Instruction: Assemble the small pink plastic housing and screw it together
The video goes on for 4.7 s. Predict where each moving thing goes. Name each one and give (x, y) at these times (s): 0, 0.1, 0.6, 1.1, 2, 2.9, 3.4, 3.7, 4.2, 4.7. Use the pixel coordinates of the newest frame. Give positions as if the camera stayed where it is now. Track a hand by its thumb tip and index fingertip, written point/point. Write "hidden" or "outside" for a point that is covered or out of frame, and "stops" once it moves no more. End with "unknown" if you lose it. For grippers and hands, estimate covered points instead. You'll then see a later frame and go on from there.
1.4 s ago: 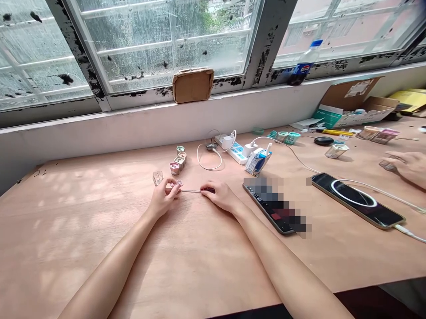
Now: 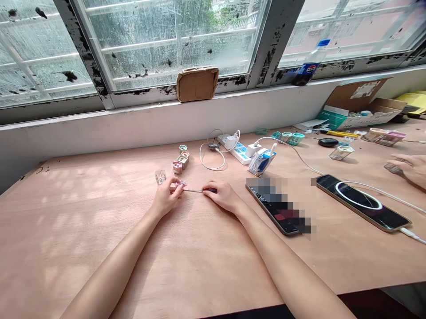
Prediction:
small pink plastic housing: (180, 186) (180, 186) (180, 186) (180, 184) (179, 184) (186, 190) stops
small screwdriver with red and purple handle: (202, 191) (201, 191) (202, 192) (202, 192) (210, 178) (207, 187) (207, 188) (206, 188) stops
left hand: (186, 185)/(180, 186) (185, 185)/(181, 186) (186, 186)/(180, 187) (184, 184)/(180, 185) (180, 188)/(180, 184) (185, 193)/(188, 191) (186, 193)/(188, 191) (186, 193)/(188, 192) (185, 195)/(188, 194) (186, 195)/(189, 188)
right hand: (204, 191)/(201, 193) (204, 191)/(201, 192) (205, 191)/(201, 192) (205, 191)/(201, 192) (212, 180)/(212, 179) (209, 185)/(211, 186) (208, 186)/(210, 187) (207, 186)/(209, 188) (206, 190)/(204, 192) (203, 188)/(206, 191)

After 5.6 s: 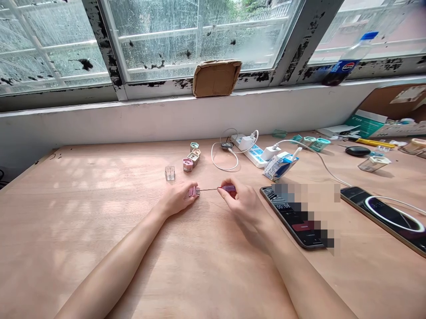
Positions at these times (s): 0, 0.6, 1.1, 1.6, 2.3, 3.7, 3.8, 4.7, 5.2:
small screwdriver with red and purple handle: (218, 189) (218, 190) (217, 191) (217, 189) (218, 190) (220, 191) (220, 191) (219, 189) (222, 178)
right hand: (220, 189)/(221, 189) (218, 189)/(221, 193) (217, 191)/(219, 193) (217, 189)/(221, 192) (217, 187)/(223, 194) (219, 189)/(226, 193) (219, 189)/(225, 188) (217, 187)/(222, 190) (222, 178)/(221, 175)

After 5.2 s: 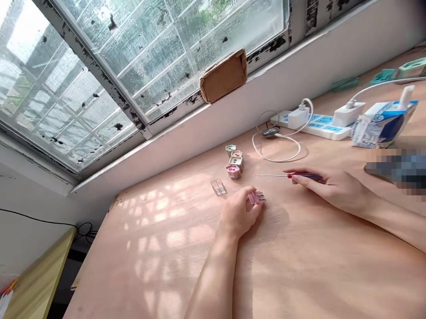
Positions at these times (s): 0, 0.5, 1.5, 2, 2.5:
small pink plastic housing: (257, 198) (206, 175) (218, 186) stops
small screwdriver with red and purple handle: (290, 175) (285, 180) (287, 187) stops
left hand: (261, 203)/(257, 189) (212, 178)/(205, 169) (225, 189)/(218, 178) stops
right hand: (289, 175)/(285, 173) (291, 183)/(280, 179) (293, 184)/(284, 185) (414, 111)/outside (365, 133)/(392, 114)

